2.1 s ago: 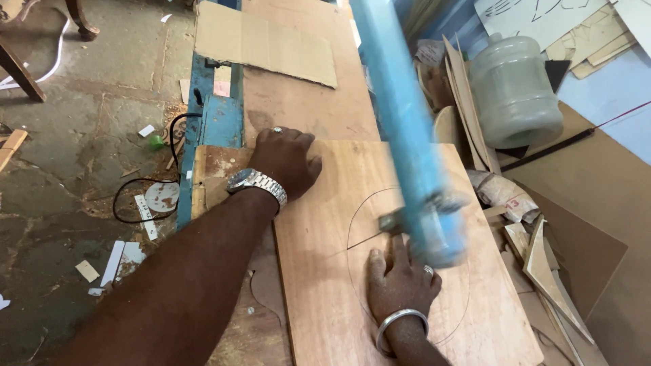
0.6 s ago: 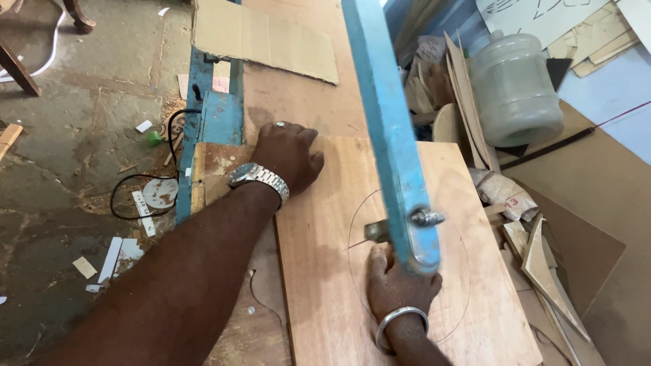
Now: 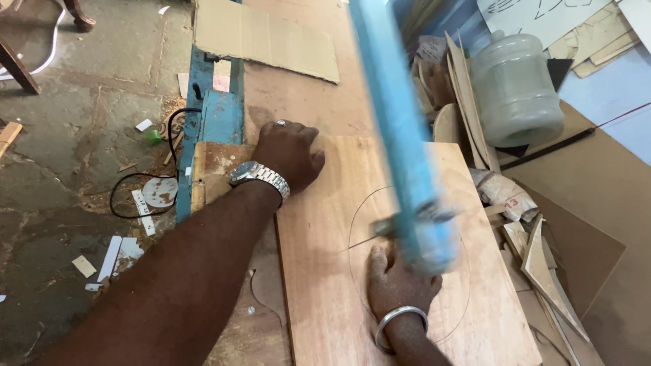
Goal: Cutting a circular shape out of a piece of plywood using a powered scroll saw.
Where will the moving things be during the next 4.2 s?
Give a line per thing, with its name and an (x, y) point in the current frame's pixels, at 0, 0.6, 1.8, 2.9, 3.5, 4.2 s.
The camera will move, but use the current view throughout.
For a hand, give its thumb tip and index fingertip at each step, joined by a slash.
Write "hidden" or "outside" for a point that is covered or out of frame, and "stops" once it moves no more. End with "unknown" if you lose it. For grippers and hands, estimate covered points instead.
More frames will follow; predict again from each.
left hand: (321, 154)/(311, 141) (321, 153)/(310, 141) (321, 151)/(311, 133) (326, 200)/(316, 165) stops
right hand: (377, 250)/(392, 251) (377, 249)/(401, 235) (373, 250)/(378, 260) (384, 315)/(394, 283) (381, 323)/(394, 285) (379, 323)/(393, 285)

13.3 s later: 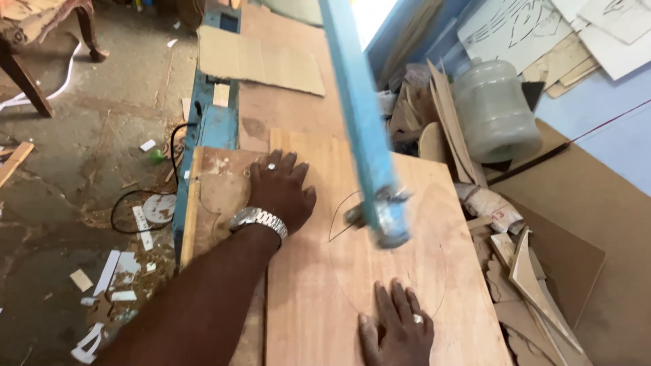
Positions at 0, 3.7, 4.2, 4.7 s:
plywood board with drawn circle: (379, 250) (382, 233) (383, 235) (375, 244)

